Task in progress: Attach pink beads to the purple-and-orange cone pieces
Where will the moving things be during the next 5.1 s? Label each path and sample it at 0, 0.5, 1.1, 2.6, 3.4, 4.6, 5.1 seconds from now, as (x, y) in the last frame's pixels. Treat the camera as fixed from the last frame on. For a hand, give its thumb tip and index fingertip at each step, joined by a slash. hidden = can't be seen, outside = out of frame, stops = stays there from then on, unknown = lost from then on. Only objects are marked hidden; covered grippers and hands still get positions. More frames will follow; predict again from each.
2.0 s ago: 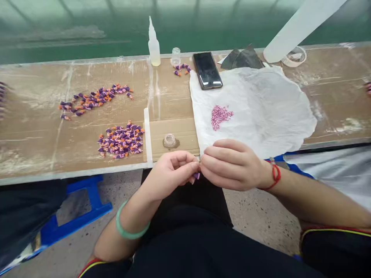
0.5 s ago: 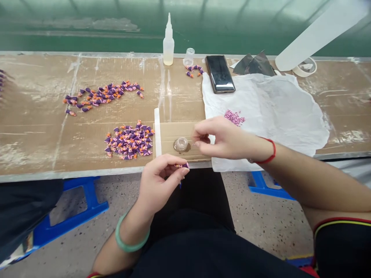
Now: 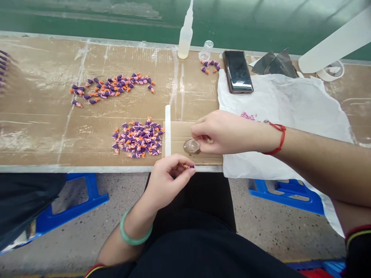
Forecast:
purple-and-orange cone piece: (190, 166) (189, 163) (209, 179) (216, 172) (147, 89) (147, 79) (147, 79)
tiny pink bead: (206, 149) (200, 153) (213, 176) hidden hidden hidden hidden
left hand: (195, 170)/(194, 170) (196, 168)/(188, 165) (215, 186)/(207, 183) (215, 175)/(220, 173) (146, 89)/(150, 94) (200, 169)/(194, 171) (200, 170)/(193, 173)
right hand: (201, 142)/(213, 141) (202, 152)/(209, 158) (219, 175)/(222, 183) (246, 156)/(236, 161) (265, 138)/(250, 145) (249, 140)/(242, 143) (254, 141)/(248, 144)

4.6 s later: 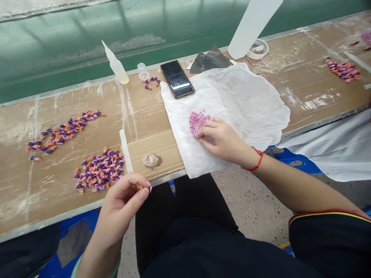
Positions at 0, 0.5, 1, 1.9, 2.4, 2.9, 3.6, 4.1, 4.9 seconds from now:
purple-and-orange cone piece: (148, 188) (152, 192) (155, 195) (157, 195) (174, 194) (189, 211) (182, 205) (178, 201) (171, 206)
tiny pink bead: hidden hidden hidden hidden (195, 147) (190, 179) (181, 191) (180, 192) (178, 194)
left hand: (146, 187)/(145, 190) (149, 187)/(150, 191) (151, 187)/(153, 196) (154, 187)/(155, 197) (176, 182)/(177, 183) (189, 199)/(192, 175) (182, 195)/(182, 195) (177, 190)/(176, 196) (172, 196)/(168, 198)
right hand: (202, 138)/(197, 142) (205, 138)/(202, 143) (205, 141)/(205, 145) (201, 141)/(201, 145) (196, 148)/(200, 153) (193, 175)/(197, 184) (182, 194)/(185, 200) (186, 189)/(186, 196) (180, 193)/(184, 199)

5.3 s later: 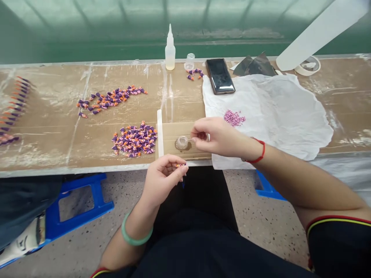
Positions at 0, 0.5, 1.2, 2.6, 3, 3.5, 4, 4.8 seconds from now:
purple-and-orange cone piece: (182, 165) (173, 160) (174, 155) (185, 165) (185, 163) (187, 166) (196, 180) (204, 188)
tiny pink bead: (191, 139) (187, 139) (183, 139) (191, 164) (191, 161) (194, 164) hidden hidden
left hand: (190, 167)/(184, 167) (178, 159)/(177, 164) (179, 157)/(174, 155) (192, 170)/(182, 168) (189, 166)/(179, 165) (191, 167)/(185, 166) (204, 186)/(192, 181) (211, 192)/(200, 186)
right hand: (196, 141)/(201, 144) (189, 137)/(195, 140) (185, 141)/(191, 143) (193, 164)/(198, 171) (197, 158)/(203, 167) (202, 161)/(201, 170) (204, 170)/(207, 180) (215, 168)/(211, 179)

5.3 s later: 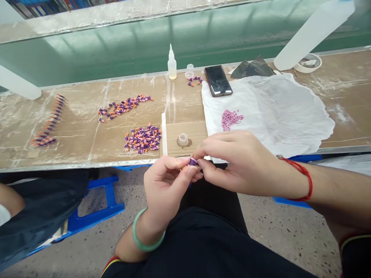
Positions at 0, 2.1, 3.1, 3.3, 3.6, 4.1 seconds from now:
purple-and-orange cone piece: hidden hidden (190, 165) (195, 169) (196, 169) (220, 146)
left hand: (196, 167)/(192, 165) (103, 123)/(103, 125) (191, 160)/(184, 169) (194, 165)/(191, 172) (197, 165)/(193, 173) (224, 143)/(218, 150)
right hand: (201, 156)/(205, 169) (227, 181)/(222, 181) (231, 131)/(229, 135) (229, 130)/(229, 136) (229, 131)/(230, 137) (238, 128)/(240, 131)

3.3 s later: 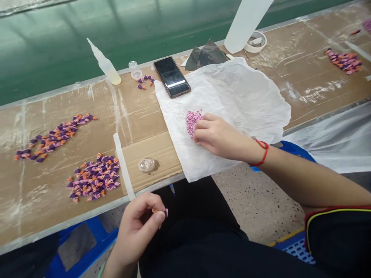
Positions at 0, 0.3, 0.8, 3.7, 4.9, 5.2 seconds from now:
purple-and-orange cone piece: (164, 212) (165, 213) (186, 176) (143, 232) (116, 232) (110, 232)
left hand: (161, 210)/(160, 217) (164, 209)/(163, 218) (189, 172)/(184, 181) (157, 234)/(154, 233) (125, 261)/(136, 251) (117, 229)/(122, 230)

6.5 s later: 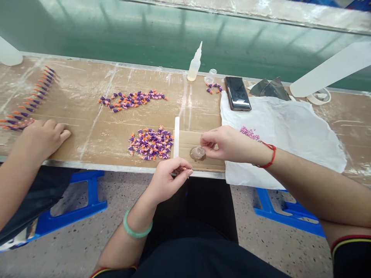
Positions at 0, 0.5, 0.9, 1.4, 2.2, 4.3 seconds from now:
purple-and-orange cone piece: (185, 168) (187, 167) (208, 194) (227, 206) (231, 204) hidden
tiny pink bead: (201, 146) (213, 139) (219, 192) (231, 203) hidden hidden
left hand: (190, 169)/(191, 173) (193, 170)/(185, 168) (216, 203)/(201, 196) (234, 216)/(222, 214) (243, 214)/(231, 212) (146, 131)/(144, 131)
right hand: (207, 149)/(212, 151) (215, 145)/(216, 148) (213, 194)/(227, 199) (235, 206)/(249, 218) (235, 201)/(252, 220) (275, 160)/(265, 160)

